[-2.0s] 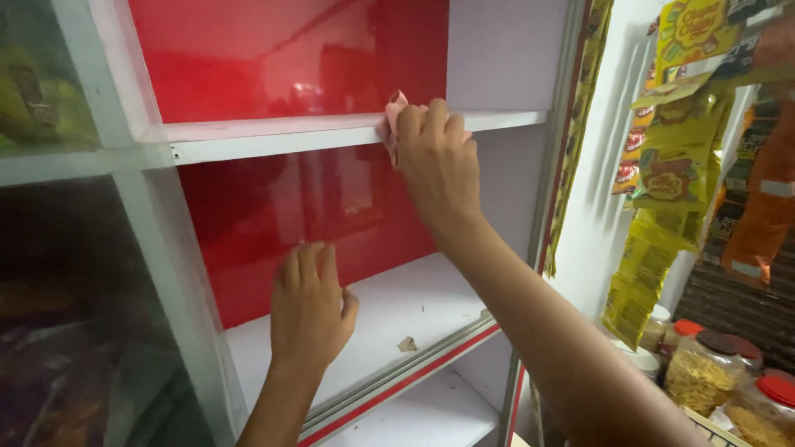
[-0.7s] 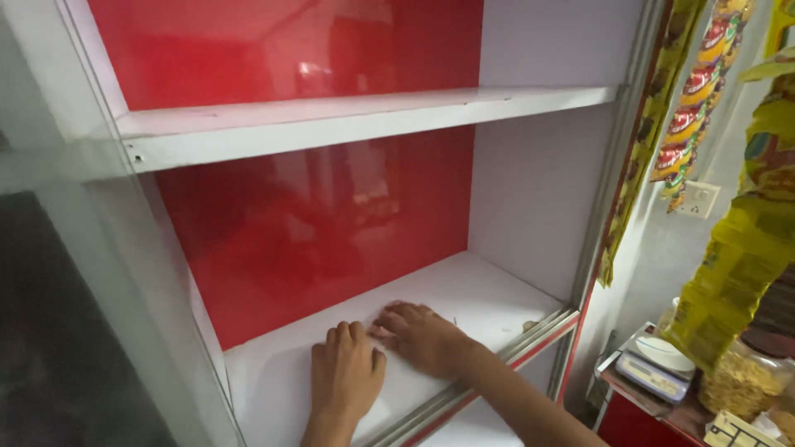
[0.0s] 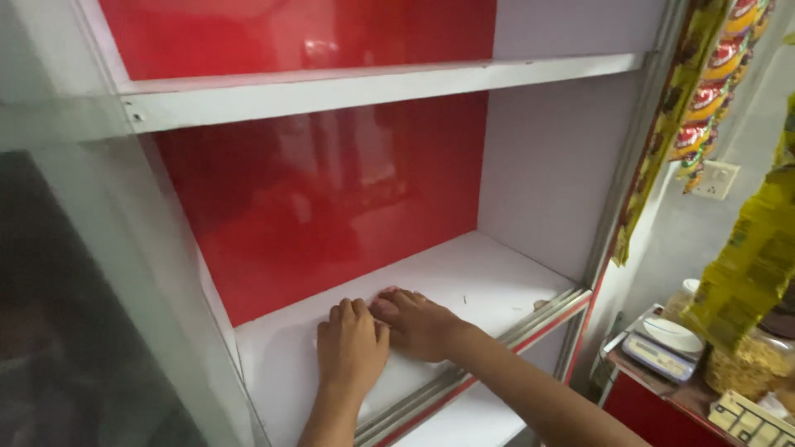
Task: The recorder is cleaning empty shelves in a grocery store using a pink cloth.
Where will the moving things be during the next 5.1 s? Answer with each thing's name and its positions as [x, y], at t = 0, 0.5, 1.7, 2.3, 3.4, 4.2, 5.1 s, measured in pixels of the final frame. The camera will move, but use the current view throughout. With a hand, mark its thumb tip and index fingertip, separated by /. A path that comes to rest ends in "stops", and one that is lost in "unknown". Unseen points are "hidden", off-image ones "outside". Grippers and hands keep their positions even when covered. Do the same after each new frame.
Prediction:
pink cloth: [388, 304] [503, 279] [460, 293] [493, 285] [501, 273] [430, 281] [427, 287]
right hand: [381, 332]/[373, 310] [492, 298]/[482, 277] [447, 319]/[447, 296] [479, 301]/[475, 279] [489, 281]/[483, 265] [422, 304]/[409, 281] [421, 293]/[424, 274]

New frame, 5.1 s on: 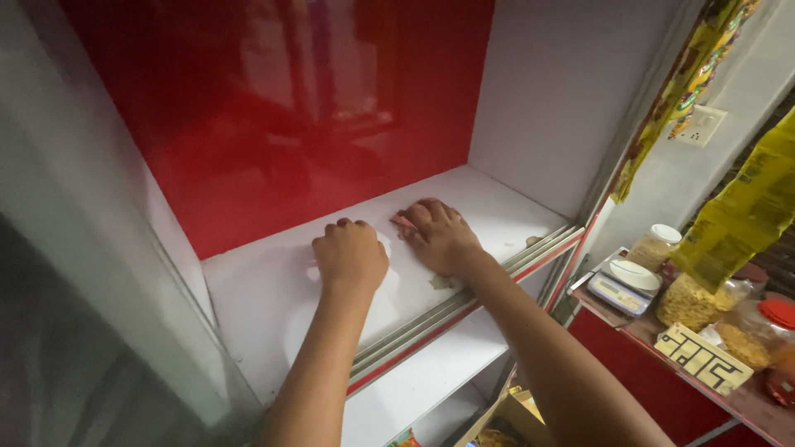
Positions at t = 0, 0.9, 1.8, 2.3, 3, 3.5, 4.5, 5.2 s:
pink cloth: [411, 221] [441, 202] [437, 205] [401, 228] [404, 224] [440, 209] [418, 218] [452, 205]
left hand: [370, 245]/[356, 241] [369, 240]/[350, 220] [369, 241]/[349, 222] [370, 240]/[349, 217] [369, 241]/[349, 217] [368, 242]/[347, 221] [370, 242]/[351, 225] [370, 242]/[349, 219]
right hand: [405, 227]/[408, 208] [430, 205]/[432, 192] [428, 209]/[432, 194] [396, 233]/[384, 229] [394, 244]/[385, 224] [423, 217]/[424, 204] [407, 233]/[400, 216] [437, 205]/[447, 206]

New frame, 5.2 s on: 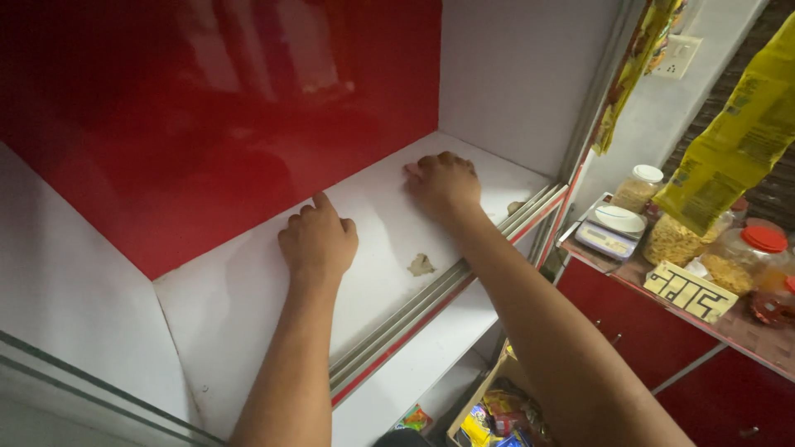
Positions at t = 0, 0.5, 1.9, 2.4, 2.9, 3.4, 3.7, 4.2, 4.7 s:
pink cloth: [422, 171] [424, 170] [406, 174] [393, 181] [428, 167] [395, 174] [423, 166] stops
right hand: [406, 173]/[418, 172] [409, 175]/[423, 163] [396, 189]/[388, 172] [381, 195]/[380, 176] [413, 167]/[424, 161] [388, 189]/[385, 172] [407, 170]/[421, 156] [403, 181]/[402, 162] [411, 177]/[414, 163]

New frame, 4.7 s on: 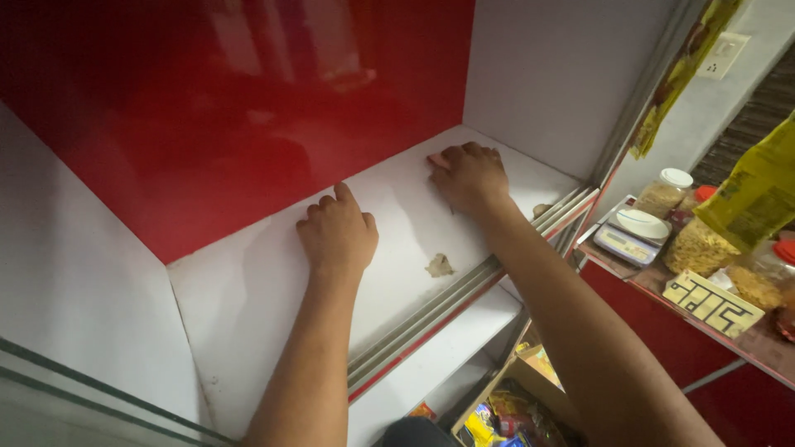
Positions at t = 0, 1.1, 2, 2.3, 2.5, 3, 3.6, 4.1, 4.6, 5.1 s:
pink cloth: [447, 161] [442, 166] [423, 175] [397, 195] [431, 171] [384, 202] [396, 189] [433, 169] [412, 176] [417, 176]
right hand: [434, 171]/[437, 157] [429, 173]/[428, 165] [414, 191]/[406, 173] [388, 213]/[374, 197] [416, 183]/[418, 167] [378, 221]/[365, 204] [388, 209]/[377, 189] [419, 183]/[423, 164] [400, 185]/[406, 173] [405, 190]/[397, 173]

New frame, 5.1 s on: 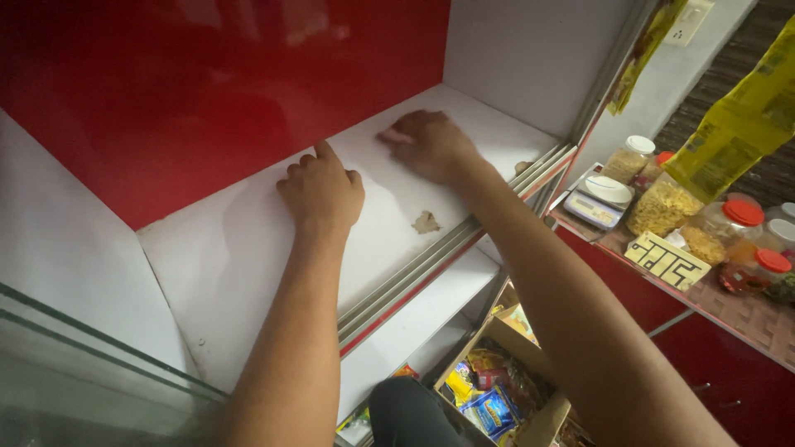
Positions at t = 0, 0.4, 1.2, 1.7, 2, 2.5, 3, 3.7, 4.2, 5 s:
pink cloth: [400, 135] [403, 132] [394, 140] [472, 123] [480, 122] [516, 135] [489, 132] [451, 121] [358, 154] outside
left hand: [345, 174]/[317, 152] [345, 176]/[313, 153] [345, 176]/[315, 152] [345, 176]/[314, 151] [344, 175]/[312, 147] [345, 175]/[313, 150] [345, 173]/[313, 149] [345, 170]/[318, 154] [345, 174]/[307, 143] [321, 152]/[257, 97]
right hand: [389, 149]/[379, 133] [389, 140]/[392, 130] [386, 155]/[383, 136] [454, 133]/[457, 118] [462, 136]/[468, 118] [487, 148]/[511, 153] [459, 136]/[471, 128] [434, 133]/[446, 121] [349, 172]/[343, 155] [229, 53]/outside

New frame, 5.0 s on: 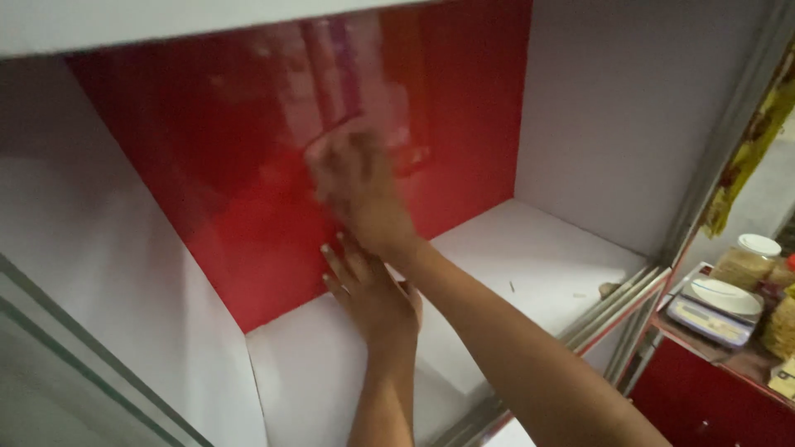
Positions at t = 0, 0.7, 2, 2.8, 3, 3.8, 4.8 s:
pink cloth: [338, 151] [376, 136] [322, 170] [378, 149] [331, 170] [439, 163] [458, 177]
right hand: [338, 198]/[343, 147] [356, 172]/[364, 121] [320, 207]/[305, 170] [360, 180]/[368, 133] [320, 214]/[317, 159] [420, 170]/[443, 136] [443, 176]/[471, 157]

